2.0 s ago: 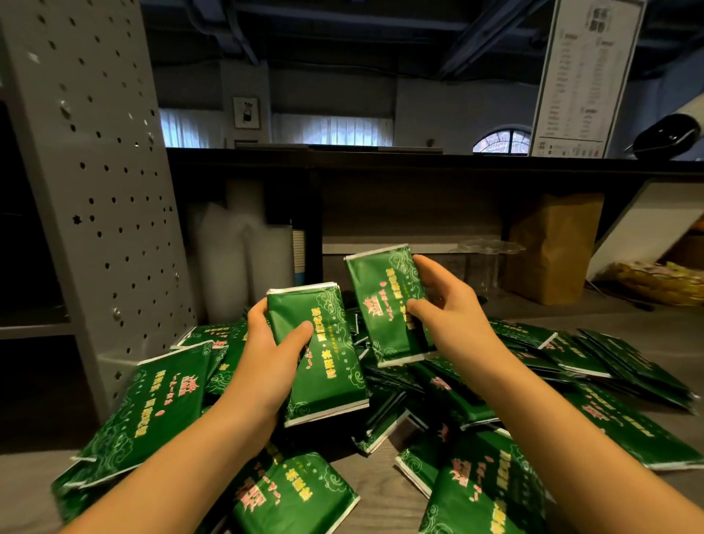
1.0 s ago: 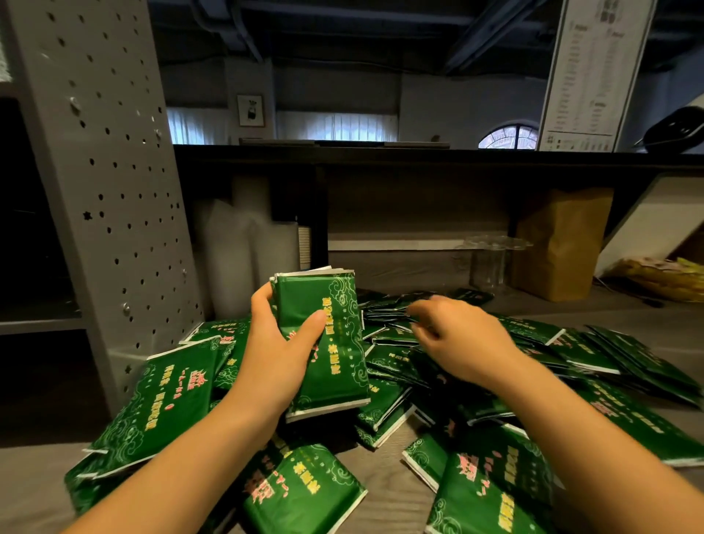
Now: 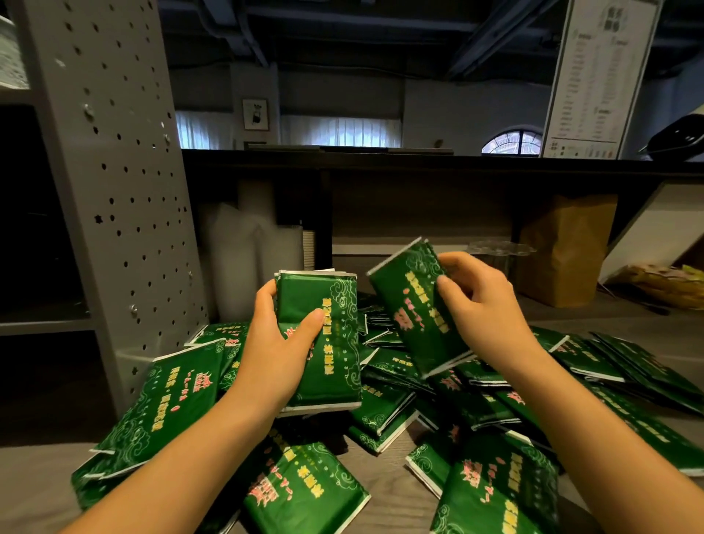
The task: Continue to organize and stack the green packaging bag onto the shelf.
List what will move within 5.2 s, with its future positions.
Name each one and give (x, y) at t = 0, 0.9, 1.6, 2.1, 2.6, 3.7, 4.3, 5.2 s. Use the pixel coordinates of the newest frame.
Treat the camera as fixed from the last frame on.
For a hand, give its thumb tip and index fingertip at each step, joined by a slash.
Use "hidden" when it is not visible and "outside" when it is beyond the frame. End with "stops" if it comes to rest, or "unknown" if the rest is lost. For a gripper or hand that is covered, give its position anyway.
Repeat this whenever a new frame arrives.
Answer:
stack of green packets: (319, 341) (337, 358) (326, 340) (311, 330) (308, 331) (326, 343) (323, 349) (342, 371)
green packet: (396, 369) (396, 369) (396, 369) (392, 369) (403, 302) hidden hidden hidden
green packet: hidden hidden hidden hidden (457, 404) (457, 404) (448, 401) (350, 372)
left hand: (321, 306)/(297, 273) (349, 326)/(310, 286) (331, 321)/(302, 265) (308, 303)/(269, 266) (302, 299)/(276, 273) (328, 314)/(281, 267) (324, 319)/(285, 275) (349, 308)/(322, 288)
right hand: (437, 273)/(422, 262) (363, 327)/(364, 285) (411, 370)/(430, 352) (391, 390)/(383, 357) (421, 278)/(407, 264) (412, 352)/(426, 351) (417, 397)/(426, 343) (349, 330)/(377, 268)

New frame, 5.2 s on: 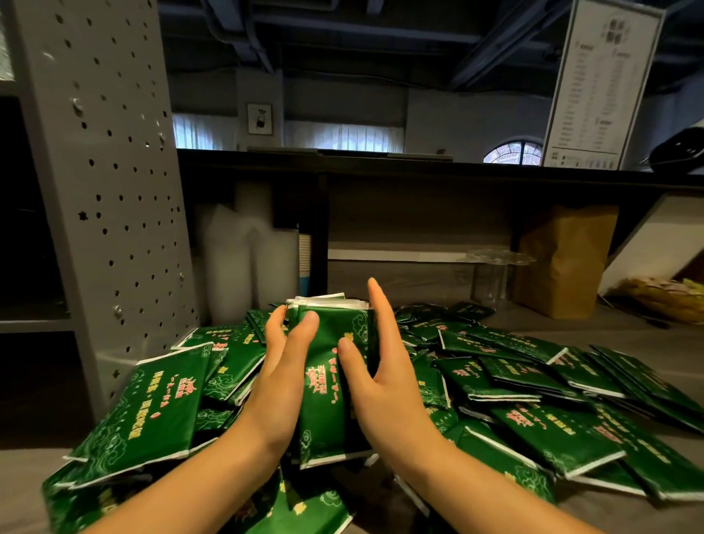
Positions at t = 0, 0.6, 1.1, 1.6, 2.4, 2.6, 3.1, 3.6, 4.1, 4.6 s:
stack of green packets: (330, 380) (316, 343) (303, 345) (307, 345) (295, 342) (301, 345) (300, 366) (330, 376) (300, 340) (289, 335)
green packet: hidden (396, 380) (385, 389) (412, 391) (386, 402) (404, 396) (356, 359) (334, 378) hidden hidden
left hand: (338, 315)/(313, 293) (315, 302)/(291, 269) (303, 305)/(278, 276) (301, 303)/(276, 278) (287, 297)/(255, 274) (297, 303)/(266, 276) (305, 307)/(303, 299) (359, 326)/(309, 286) (286, 293)/(261, 274) (277, 290)/(254, 276)
right hand: (339, 337)/(370, 273) (389, 325)/(374, 300) (374, 400)/(383, 352) (390, 385)/(392, 331) (372, 395)/(373, 346) (376, 380)/(372, 324) (361, 318)/(347, 302) (336, 327)/(358, 282) (362, 341)/(371, 300) (356, 428)/(362, 336)

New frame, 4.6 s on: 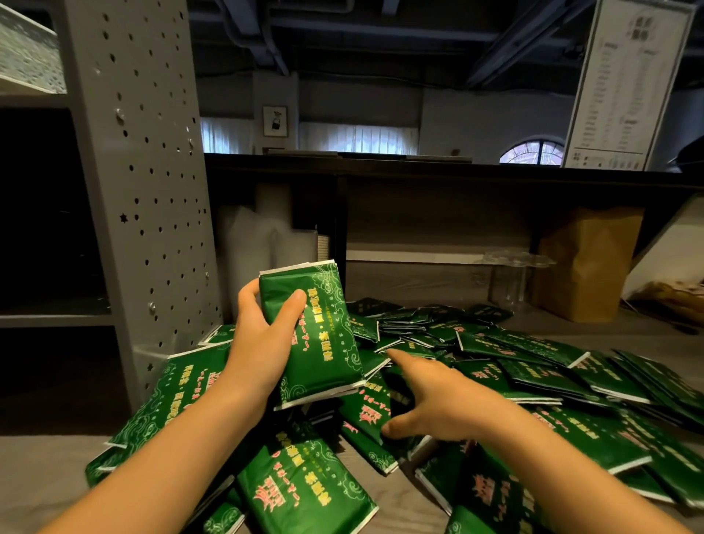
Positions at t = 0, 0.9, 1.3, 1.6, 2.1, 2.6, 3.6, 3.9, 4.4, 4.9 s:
stack of green packets: (312, 334) (317, 346) (338, 356) (339, 355) (328, 340) (326, 340) (328, 344) (332, 346) (330, 345) (348, 372)
green packet: (376, 413) (376, 328) (348, 349) (345, 351) hidden hidden hidden hidden hidden hidden
green packet: hidden hidden hidden hidden hidden hidden (418, 400) (416, 368) (432, 324) (378, 373)
left hand: (301, 290)/(279, 276) (328, 300)/(298, 275) (313, 288)/(315, 279) (373, 319)/(318, 271) (333, 303)/(291, 264) (330, 302)/(285, 265) (336, 306)/(291, 267) (344, 312)/(295, 266) (335, 305)/(294, 269) (342, 312)/(318, 288)
right hand: (377, 425)/(381, 336) (382, 337)/(379, 288) (351, 358)/(362, 289) (350, 364)/(374, 287) (413, 336)/(404, 303) (404, 376)/(404, 338) (399, 389)/(422, 341) (405, 349)/(417, 275) (425, 300)/(441, 248) (364, 334)/(409, 260)

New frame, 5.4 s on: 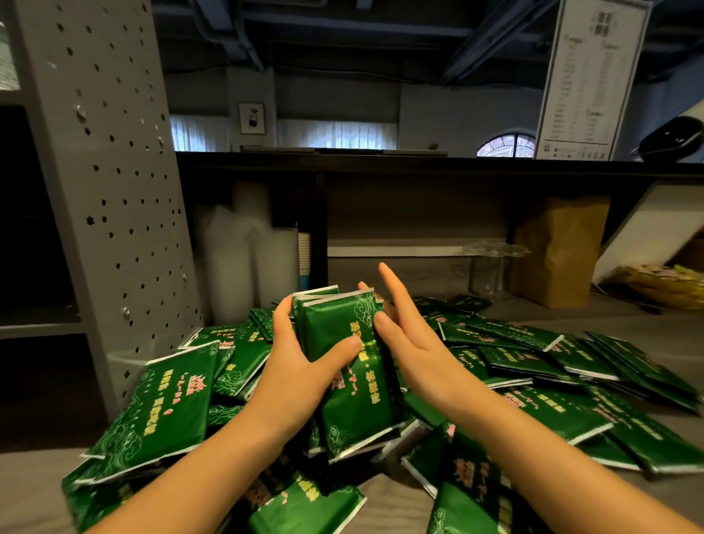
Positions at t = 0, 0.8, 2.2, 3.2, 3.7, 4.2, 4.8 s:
stack of green packets: (347, 372) (364, 378) (317, 355) (331, 352) (327, 346) (331, 352) (327, 348)
green packet: (482, 490) (487, 504) (345, 353) hidden hidden hidden hidden
green packet: hidden hidden hidden hidden (402, 366) (407, 373) (423, 386)
left hand: (356, 338)/(309, 285) (380, 352)/(335, 282) (345, 324)/(279, 273) (337, 327)/(286, 274) (329, 319)/(278, 270) (333, 323)/(286, 273) (328, 318)/(280, 270)
right hand: (372, 310)/(379, 256) (498, 507)/(498, 425) (359, 311)/(369, 261) (401, 361)/(391, 333) (390, 367)/(392, 357) (394, 379)/(395, 342) (410, 366)/(407, 344)

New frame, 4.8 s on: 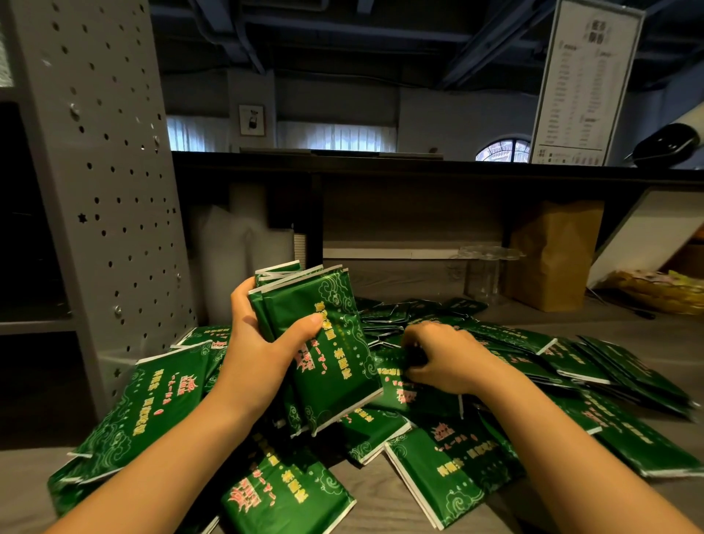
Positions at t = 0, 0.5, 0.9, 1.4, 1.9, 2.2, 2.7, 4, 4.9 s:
stack of green packets: (319, 348) (314, 343) (299, 349) (316, 357) (329, 347) (360, 388) (382, 476) (416, 510) (394, 457)
green packet: (416, 388) (397, 284) (326, 336) (324, 360) hidden hidden hidden hidden hidden
left hand: (320, 318)/(273, 270) (310, 313)/(273, 287) (281, 293)/(260, 285) (324, 326)/(276, 281) (328, 323)/(316, 274) (367, 368)/(358, 318) (412, 491)/(322, 319) outside/(368, 362) (431, 449)/(365, 352)
right hand: (402, 367)/(400, 345) (406, 280)/(405, 268) (334, 331)/(334, 331) (326, 356)/(324, 293) (322, 343)/(357, 262) (350, 391)/(425, 259) outside/(438, 332) (431, 531)/(464, 341) (389, 461)/(403, 306)

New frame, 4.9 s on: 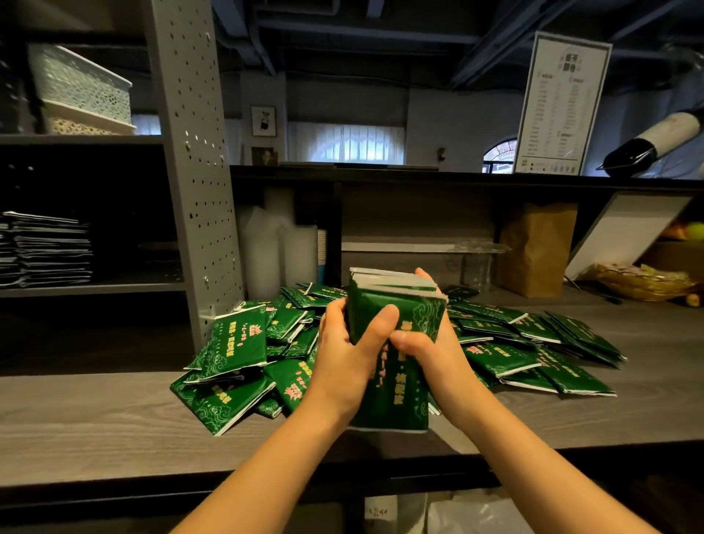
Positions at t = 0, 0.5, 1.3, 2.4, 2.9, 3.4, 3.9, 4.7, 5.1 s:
stack of green packets: (393, 352) (249, 293) (140, 244) (126, 249) stops
green packet: hidden hidden hidden hidden hidden hidden (340, 341) (374, 342) (360, 296)
left hand: (407, 319)/(376, 296) (242, 302)/(206, 247) (118, 199)/(138, 227) (130, 286)/(71, 254) (175, 294)/(160, 250) (301, 345)/(275, 301) (364, 359)/(359, 298) (372, 316)/(366, 277) (358, 284)/(338, 252)
right hand: (389, 339)/(400, 271) (224, 266)/(230, 258) (130, 322)/(126, 223) (117, 253)/(102, 190) (205, 267)/(204, 256) (352, 325)/(343, 318) (367, 323)/(359, 324) (380, 329)/(390, 317) (371, 276)/(371, 249)

